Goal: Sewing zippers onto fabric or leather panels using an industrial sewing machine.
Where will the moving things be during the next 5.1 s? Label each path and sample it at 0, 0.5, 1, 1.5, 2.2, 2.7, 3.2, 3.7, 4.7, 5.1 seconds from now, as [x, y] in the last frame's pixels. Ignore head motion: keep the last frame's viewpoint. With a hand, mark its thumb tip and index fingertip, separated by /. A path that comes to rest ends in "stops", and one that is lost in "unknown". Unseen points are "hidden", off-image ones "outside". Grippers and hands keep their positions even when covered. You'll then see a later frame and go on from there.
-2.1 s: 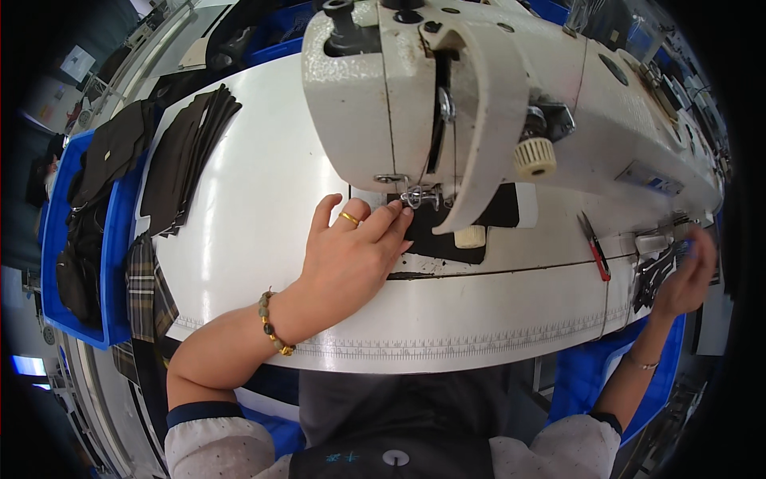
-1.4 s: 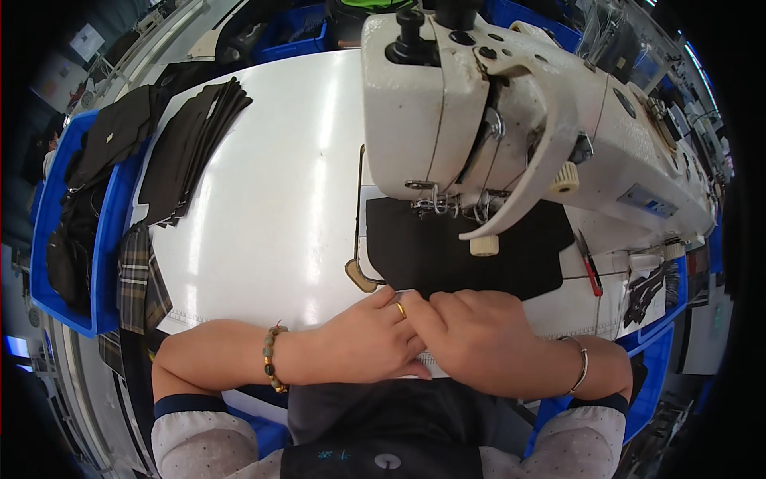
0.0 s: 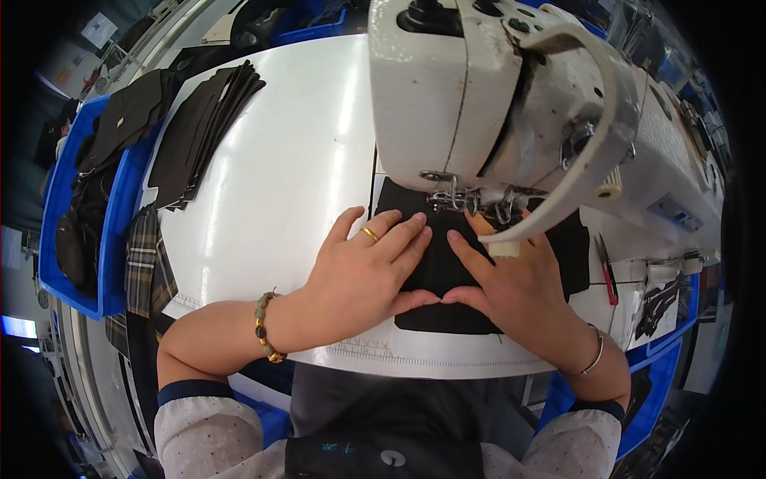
black panel with sewn zipper: [473, 257] [475, 255] [479, 254] [483, 258] [480, 256] [486, 246] [446, 334] [451, 336] [448, 325] [456, 332]
left hand: [424, 298]/[426, 230] [423, 291]/[427, 222] [423, 289]/[426, 219] [430, 284]/[422, 218] [429, 283]/[428, 217] [425, 277]/[431, 219] [375, 374]/[388, 327] [383, 384]/[397, 343] [378, 309]/[361, 269] [399, 324]/[379, 289]
right hand: [450, 299]/[462, 252] [449, 294]/[463, 246] [449, 292]/[464, 246] [505, 206]/[511, 194] [525, 248]/[539, 234] [722, 247]/[721, 239] unknown

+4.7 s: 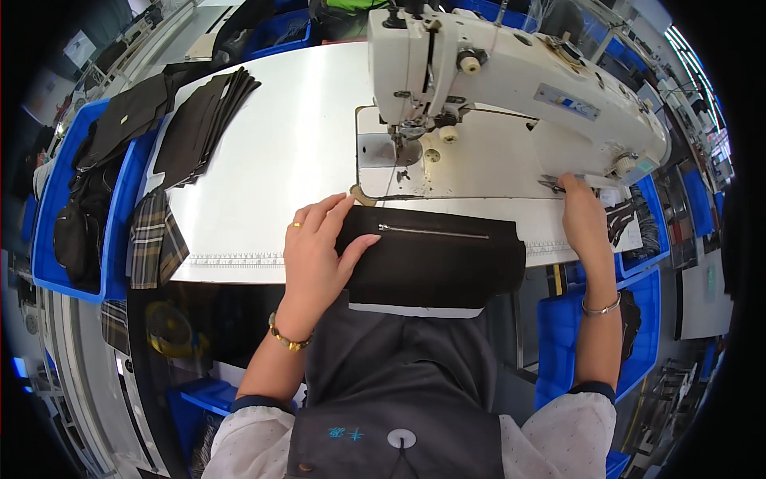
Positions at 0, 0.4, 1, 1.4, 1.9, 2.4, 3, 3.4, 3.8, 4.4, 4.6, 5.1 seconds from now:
black panel with sewn zipper: [429, 259] [436, 261] [432, 265] [436, 277] [376, 282] [617, 339] [605, 329] hidden hidden hidden hidden hidden
red thread snips: [555, 186] [555, 185] [447, 197] [456, 184] [562, 207] stops
dark metal-toothed zipper: hidden hidden hidden hidden hidden hidden [609, 220] [598, 209] [487, 197] [499, 190] [514, 174] [516, 203]
left hand: [368, 237]/[352, 201] [387, 250]/[367, 223] [377, 245]/[375, 233] [379, 252]/[378, 243] [374, 262]/[372, 249] [347, 234]/[343, 212] [348, 246]/[345, 228] [356, 252]/[358, 234] [203, 141]/[200, 139] [156, 204]/[140, 211] [162, 219]/[141, 226] [128, 224]/[128, 227]
right hand: [566, 197]/[562, 190] [560, 198]/[560, 181] [468, 207]/[462, 188] [464, 202]/[466, 188] [437, 304]/[444, 283] [645, 327]/[656, 322] [623, 217]/[620, 214] [607, 218]/[614, 218] [514, 216]/[511, 201] [520, 202]/[514, 180] [532, 199]/[526, 171] [520, 201]/[523, 175]

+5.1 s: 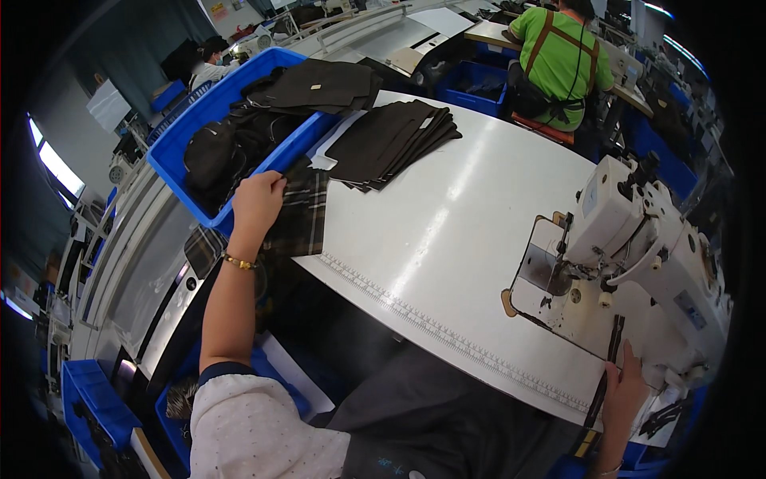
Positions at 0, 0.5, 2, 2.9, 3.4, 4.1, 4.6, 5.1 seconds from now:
dark metal-toothed zipper: [608, 365] [613, 359] [613, 359] [613, 359] [613, 359] [615, 369] [622, 362] [576, 353]
plaid fabric strip: [294, 216] [496, 365] [524, 348] [539, 342] [543, 323] [542, 336] stops
left hand: [283, 180]/[280, 181] [510, 334]/[503, 344] [513, 325]/[539, 302] [523, 318]/[540, 293] [469, 380]/[497, 369] [523, 339]/[539, 298] stops
right hand: [612, 365]/[627, 343] [532, 363]/[540, 343] [543, 342]/[544, 321] [556, 318]/[554, 298] [515, 393]/[514, 376] [615, 383]/[616, 364] [625, 377]/[620, 359] [575, 367]/[572, 350]

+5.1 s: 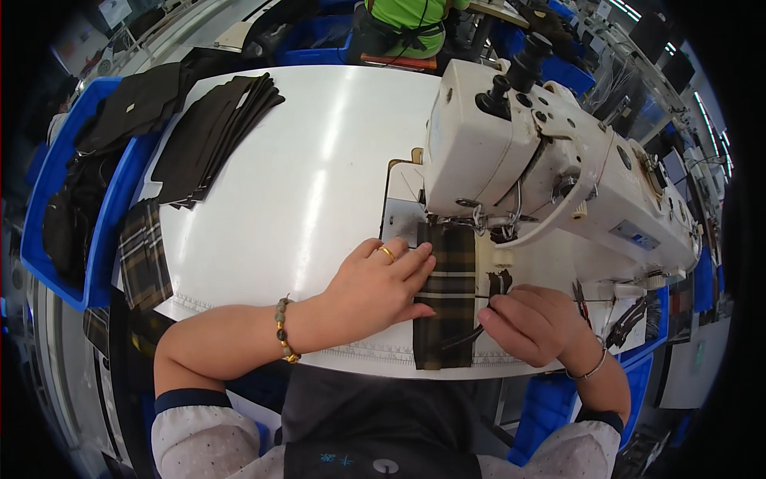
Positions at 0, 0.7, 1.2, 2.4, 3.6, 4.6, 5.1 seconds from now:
dark metal-toothed zipper: [488, 314] [427, 302] [423, 305] [425, 307] [426, 292] [423, 298] [425, 299]
plaid fabric strip: [446, 293] [454, 280] [451, 317] [450, 319] [457, 292] stops
left hand: [423, 311]/[428, 260] [409, 311]/[427, 260] [409, 309]/[426, 255] [413, 309]/[429, 254] [406, 372]/[418, 355] [397, 316]/[422, 289] [414, 298]/[432, 258]
right hand: [494, 324]/[480, 313] [440, 321]/[431, 310] [439, 313]/[444, 255] [442, 317]/[450, 258] [443, 311]/[433, 290] [432, 322]/[430, 290] [438, 324]/[446, 293]

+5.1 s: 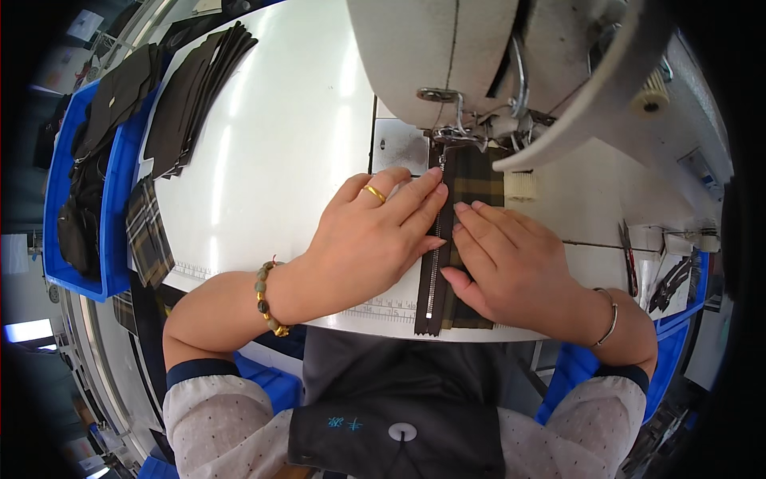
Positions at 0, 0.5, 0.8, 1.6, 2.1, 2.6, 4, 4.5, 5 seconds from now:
plaid fabric strip: [473, 228] [471, 258] [476, 264] [465, 265] [466, 272] hidden [485, 289] [480, 294] [481, 295]
black panel with zipper slot: hidden hidden [172, 106] [149, 162] [346, 274] [404, 285] [391, 239] stops
left hand: [423, 239]/[440, 190] [430, 250]/[439, 197] [330, 151]/[323, 127] [198, 147]/[199, 143] [384, 180]/[367, 150] [448, 203]/[425, 163] [414, 164]/[414, 135] [421, 218]/[431, 169] [422, 216]/[434, 170]
right hand: [453, 271]/[460, 232] [450, 246]/[442, 187] [453, 259]/[448, 195] [444, 257]/[442, 193] [442, 258]/[436, 195] [454, 252]/[456, 215] [462, 250]/[440, 197] [462, 256]/[446, 207] [463, 255]/[444, 206]

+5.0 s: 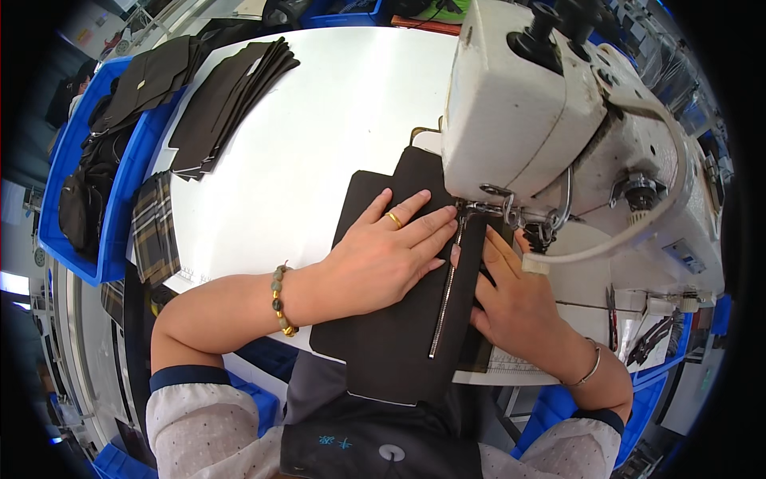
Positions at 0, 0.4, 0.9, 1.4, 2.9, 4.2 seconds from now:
dark metal-toothed zipper: [446, 290] [449, 284] [448, 286] [446, 282] [456, 285] [470, 285]
plaid fabric strip: [476, 341] [479, 336] [479, 329] [490, 282] [483, 327] [506, 287]
black panel with zipper slot: [399, 281] [401, 277] [395, 281] [397, 270] [402, 275] [416, 279]
left hand: [433, 265]/[451, 224] [433, 259]/[452, 220] [434, 257]/[452, 216] [408, 386]/[416, 357] [442, 289]/[448, 214] [460, 291]/[469, 228]
right hand: [464, 304]/[455, 258] [464, 302]/[458, 252] [476, 305]/[461, 262] [495, 341]/[492, 333] [462, 306]/[470, 237] unknown

